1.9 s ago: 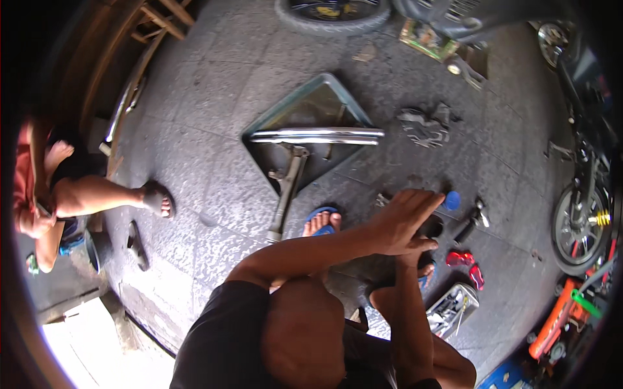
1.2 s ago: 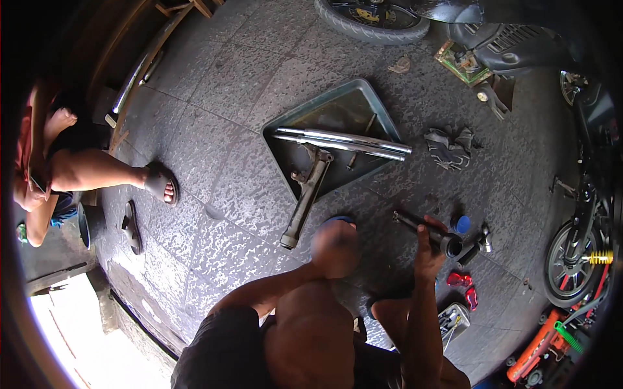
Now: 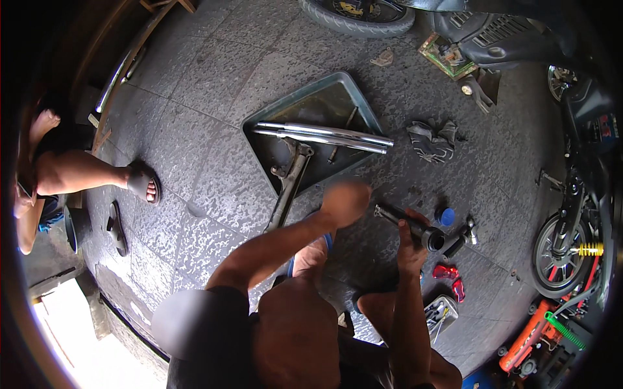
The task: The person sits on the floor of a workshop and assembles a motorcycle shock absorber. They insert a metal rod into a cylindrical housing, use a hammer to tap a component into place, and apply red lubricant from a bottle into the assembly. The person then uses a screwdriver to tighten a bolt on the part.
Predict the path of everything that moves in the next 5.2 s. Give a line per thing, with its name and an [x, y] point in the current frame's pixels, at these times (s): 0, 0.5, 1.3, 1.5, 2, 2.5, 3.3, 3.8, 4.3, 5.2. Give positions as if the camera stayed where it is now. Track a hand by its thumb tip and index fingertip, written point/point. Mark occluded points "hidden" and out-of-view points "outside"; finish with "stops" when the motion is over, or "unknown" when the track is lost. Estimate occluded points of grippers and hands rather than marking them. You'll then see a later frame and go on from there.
dark fork outer housing: [410, 225] [410, 226] [410, 227] [408, 226] [409, 227] [396, 223] [375, 215] [375, 214] [382, 218] [496, 313]
chrome fork inner tube: [322, 140] [322, 140] [322, 140] [322, 138] [247, 85] [338, 158] [455, 250] [448, 248] [431, 217] [465, 219]
grey and white rag: hidden hidden hidden hidden [436, 320] [436, 320] [436, 320] [436, 320] [436, 320] [458, 283]
left hand: [366, 198]/[368, 195] [380, 169]/[383, 165] [366, 152]/[368, 141] [367, 147]/[369, 136] outside unknown
right hand: [401, 223]/[412, 214] [402, 224]/[411, 214] [401, 223]/[412, 214] [400, 224]/[410, 214] [393, 219]/[404, 213] [380, 217]/[394, 210] [369, 213]/[381, 205] [370, 211]/[382, 204] [371, 218]/[398, 205] [446, 285]/[448, 279]

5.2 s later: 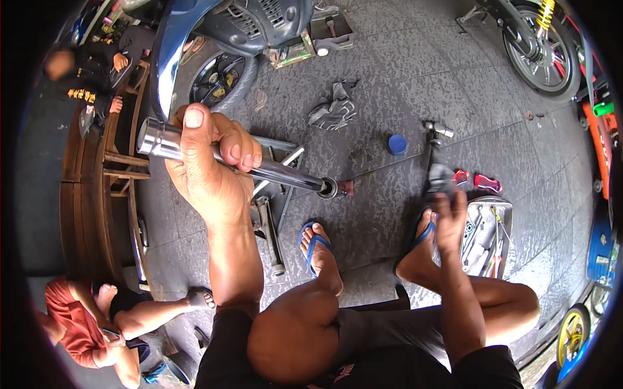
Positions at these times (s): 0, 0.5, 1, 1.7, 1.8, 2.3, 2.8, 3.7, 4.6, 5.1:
chrome fork inner tube: [243, 165] [243, 158] [249, 165] [261, 161] [259, 165] [262, 173] [258, 173] [263, 160] [278, 171] [310, 164]
grey and white rag: [440, 183] [327, 177] [355, 141] [482, 218] stops
left hand: [188, 110]/[212, 130] [194, 104]/[215, 119] [194, 116]/[214, 135] [232, 111]/[240, 131] [236, 121]/[242, 135] [253, 142]/[251, 149] [243, 125]/[244, 146] [268, 136]/[262, 151] [305, 161]/[287, 167] [329, 147]/[319, 157]
right hand: [443, 193]/[444, 187] [323, 188]/[321, 170] [370, 114]/[365, 137] [312, 202]/[327, 171] [308, 200]/[320, 178] [306, 199]/[317, 178] [304, 196]/[317, 176] [310, 193]/[318, 175] [316, 194]/[318, 180] [313, 186]/[322, 167]

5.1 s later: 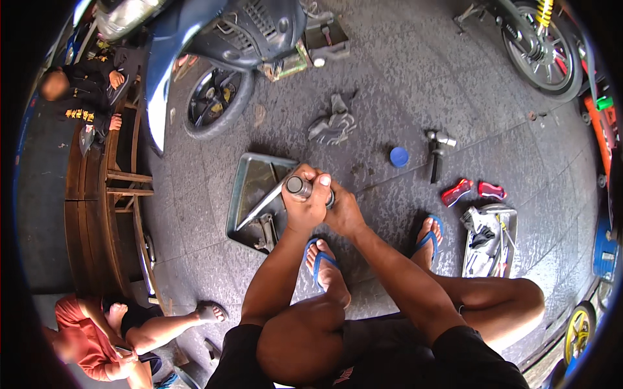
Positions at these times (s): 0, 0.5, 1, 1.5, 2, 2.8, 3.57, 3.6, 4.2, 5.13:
dark fork outer housing: [330, 198] [330, 208] [325, 203] [322, 201] [319, 199] [394, 96] [386, 79] [386, 78] [359, 87] [359, 87]
chrome fork inner tube: [308, 191] [298, 213] [294, 200] [341, 195] [350, 182] [436, 143] [419, 121] [419, 119] [389, 130] [389, 130]
chrome fork inner tube: [265, 202] [265, 202] [265, 202] [265, 202] [265, 202] [265, 202] [265, 202] [265, 202] [265, 202] [294, 218]
left hand: [325, 176]/[315, 186] [317, 193]/[306, 214] [315, 188]/[303, 205] [371, 196]/[359, 194] [366, 200]/[354, 187] [353, 175]/[346, 160] [293, 275]/[283, 280] [294, 272]/[287, 279] [279, 257]/[270, 256] [295, 204]/[303, 205]
right hand: [312, 209]/[321, 189] [312, 215]/[318, 204] [312, 214]/[316, 198] [379, 183]/[381, 160] [350, 187]/[360, 167] [434, 156]/[447, 161] [417, 129]/[430, 128] [416, 128]/[429, 126] [344, 162]/[337, 150] [362, 222]/[366, 229]

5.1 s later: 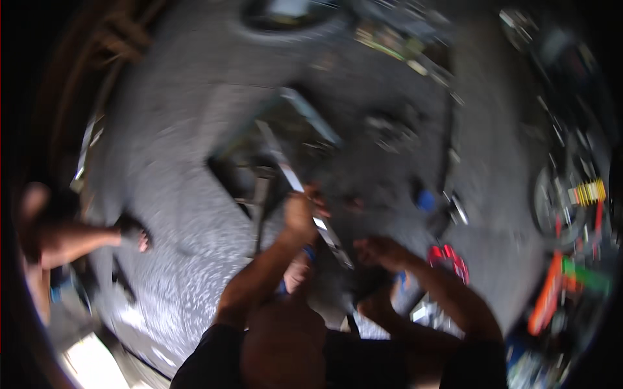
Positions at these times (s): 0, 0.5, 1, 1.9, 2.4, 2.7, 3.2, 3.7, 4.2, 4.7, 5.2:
chrome fork inner tube: [304, 196] [295, 209] [336, 198] [351, 194] [357, 196] [354, 203] [397, 216] [464, 278] [497, 317] [508, 334] [493, 316]
grey fork outer housing with brackets: [259, 209] [259, 209] [259, 209] [259, 209] [259, 209] [259, 209] [259, 209] [259, 209] [305, 201] [373, 220] [379, 227]
grey and white rag: [443, 285] [444, 282] [464, 269] [320, 176] [387, 189] [445, 285] [445, 289] stops
left hand: [313, 182]/[319, 186] [318, 192]/[317, 199] [354, 201]/[354, 210] [360, 214]/[358, 220] [371, 222]/[364, 226] [375, 214]/[368, 223] [376, 196]/[386, 212] [251, 244]/[255, 224] [320, 208]/[317, 197] [387, 230]/[390, 216] [396, 238]/[399, 224]
right hand: [370, 240]/[364, 246] [443, 280]/[439, 288] [468, 270]/[471, 269] [334, 153]/[348, 146] [402, 162]/[399, 166] [441, 268]/[457, 255] [442, 247]/[423, 248] [548, 296]/[522, 302] unknown

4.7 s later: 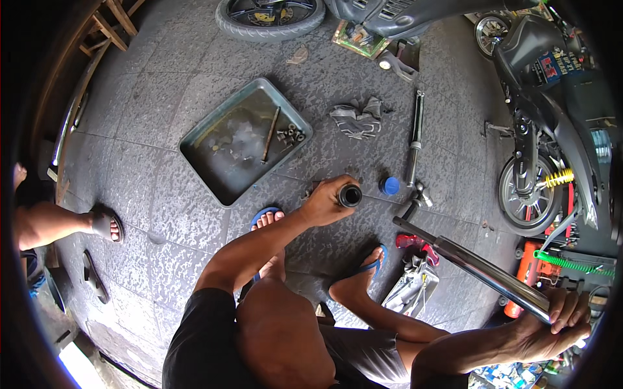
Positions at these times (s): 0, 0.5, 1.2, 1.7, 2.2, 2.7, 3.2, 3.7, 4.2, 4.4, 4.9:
chrome fork inner tube: [490, 273] [471, 245] [447, 224] [436, 218] [444, 224] [442, 221] [409, 203] [400, 204] stops
grey fork outer housing with brackets: [341, 195] [347, 202] [350, 205] [350, 205] [350, 206] [351, 204] [348, 203] stops
left hand: [354, 206]/[357, 192] [363, 214]/[366, 199] [371, 217]/[375, 200] [373, 217]/[376, 200] [373, 224]/[378, 204] [377, 217]/[377, 201] [373, 217]/[374, 200] [379, 217]/[381, 200] [376, 218]/[378, 199] stops

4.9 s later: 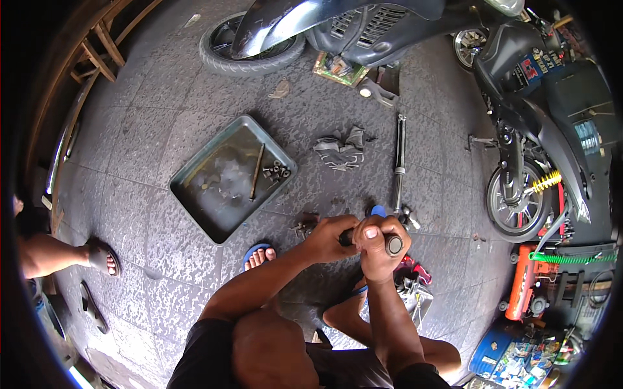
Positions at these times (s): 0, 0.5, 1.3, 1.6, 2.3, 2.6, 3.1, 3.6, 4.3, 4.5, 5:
dark fork outer housing: [401, 143] [401, 143] [401, 143] [401, 143] [401, 143] [401, 143] [402, 140] [393, 162] [403, 173] [381, 170] [310, 180]
chrome fork inner tube: [398, 192] [398, 192] [398, 192] [398, 192] [398, 192] [398, 192] [395, 200] [337, 225] [334, 217] [301, 200] [229, 182]
chrome fork inner tube: [375, 241] [391, 239] [410, 177] [248, 145] [175, 191] stops
grey fork outer housing with brackets: [333, 234] [334, 232] [338, 223] [301, 214] [241, 207] stops
left hand: [360, 249]/[359, 232] [359, 247]/[359, 232] [366, 219]/[356, 206] [298, 182]/[291, 189] [212, 188]/[216, 189] [215, 198]/[223, 199] [195, 214]/[190, 209] [339, 239]/[326, 236] [311, 232]/[301, 225] [280, 214]/[275, 204] [215, 184]/[215, 177]
right hand: [367, 227]/[373, 240] [391, 224]/[393, 244] [453, 168]/[420, 162] [317, 247]/[325, 218] [341, 220]/[348, 208] [397, 189]/[408, 188] [390, 164]/[402, 167] [369, 177]/[369, 181] [397, 175]/[391, 178] [380, 175]/[372, 171] [296, 176]/[296, 179]

